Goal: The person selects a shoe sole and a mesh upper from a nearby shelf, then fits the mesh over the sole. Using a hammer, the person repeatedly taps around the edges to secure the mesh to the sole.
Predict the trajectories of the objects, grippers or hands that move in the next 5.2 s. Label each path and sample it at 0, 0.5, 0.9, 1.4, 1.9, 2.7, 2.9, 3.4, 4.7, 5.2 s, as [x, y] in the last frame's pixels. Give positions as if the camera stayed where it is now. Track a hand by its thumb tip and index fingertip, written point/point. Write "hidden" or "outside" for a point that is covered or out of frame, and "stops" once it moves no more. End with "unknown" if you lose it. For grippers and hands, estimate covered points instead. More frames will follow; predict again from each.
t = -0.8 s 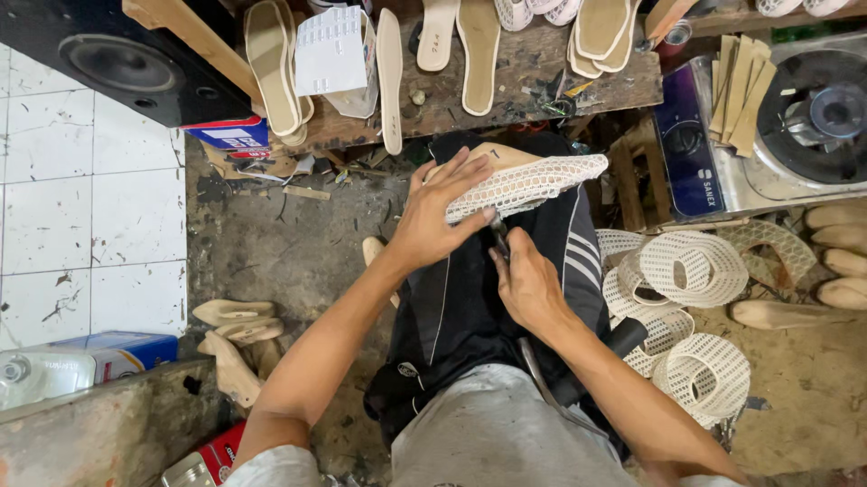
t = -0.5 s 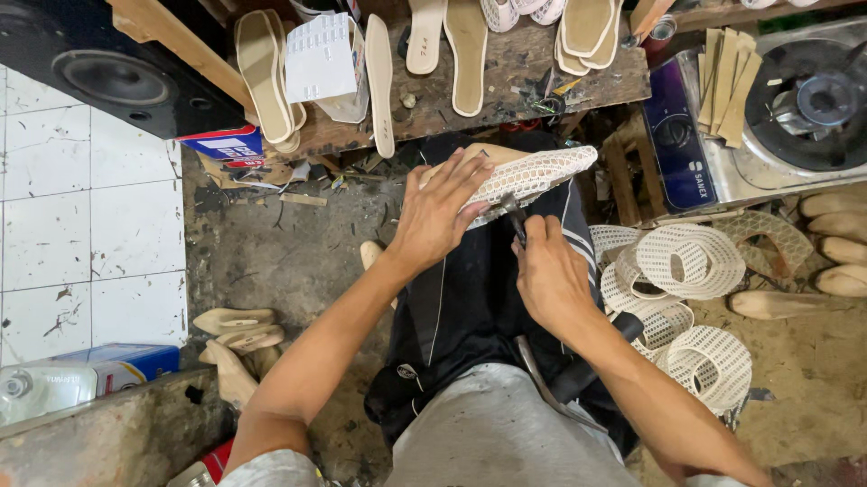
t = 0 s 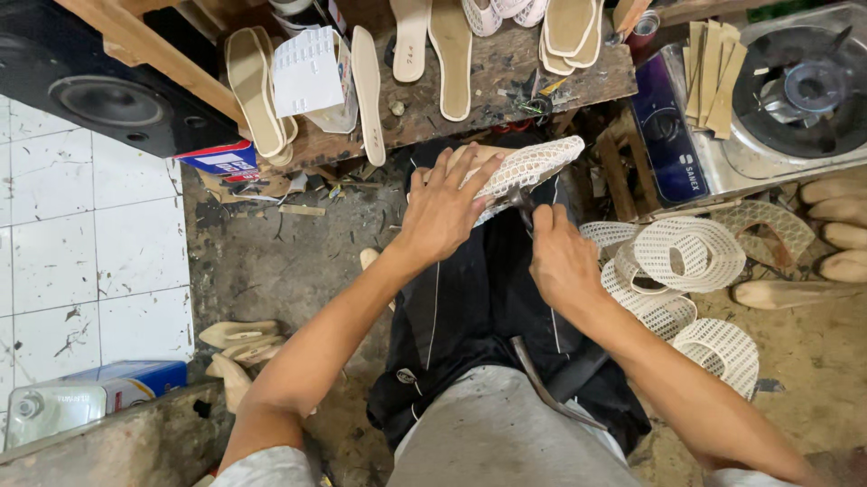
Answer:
black metal pincers: [527, 216] [531, 208] [536, 209] [547, 211] [497, 350] [489, 333] stops
curved-head hammer with black handle: [572, 379] [572, 379] [572, 379] [572, 379] [572, 379] [587, 175] [597, 192] [529, 183] [496, 177] [557, 165]
left hand: [486, 202]/[500, 152] [505, 187]/[520, 140] [510, 182]/[525, 138] [520, 178]/[530, 144] [522, 182]/[525, 141] [499, 185]/[511, 155] [496, 184]/[506, 155] [475, 179]/[457, 144] [441, 174]/[432, 146] [441, 180]/[433, 150]
right hand: [544, 251]/[543, 228] [556, 236]/[552, 219] [552, 230]/[554, 213] [542, 235]/[547, 227] [570, 378]/[554, 341] [569, 199]/[582, 184] [552, 199]/[562, 190] [519, 207]/[527, 193] [501, 201]/[509, 188] [551, 189]/[560, 184]

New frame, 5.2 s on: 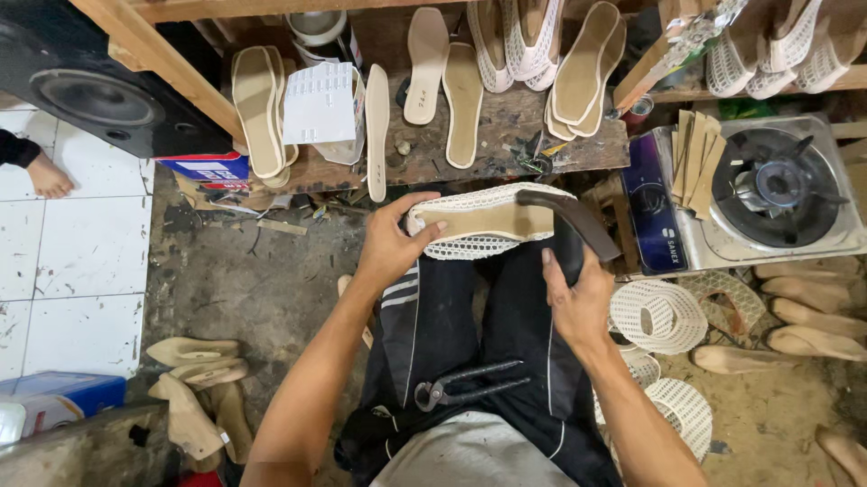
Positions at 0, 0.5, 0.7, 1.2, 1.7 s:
white mesh shoe on a wooden last: [490, 221] [492, 228] [486, 248] [482, 231] [484, 231]
black metal pincers: [469, 384] [469, 384] [469, 384] [460, 390] [505, 317]
curved-head hammer with black handle: [569, 243] [597, 269] [568, 381] [583, 419] [583, 419]
left hand: [441, 227]/[436, 197] [443, 253]/[428, 221] [443, 281]/[421, 253] [533, 242]/[567, 185] [477, 232]/[479, 211]
right hand: [548, 252]/[556, 247] [576, 286]/[573, 293] [591, 386]/[572, 370] [469, 385]/[469, 362] [494, 318]/[495, 311]

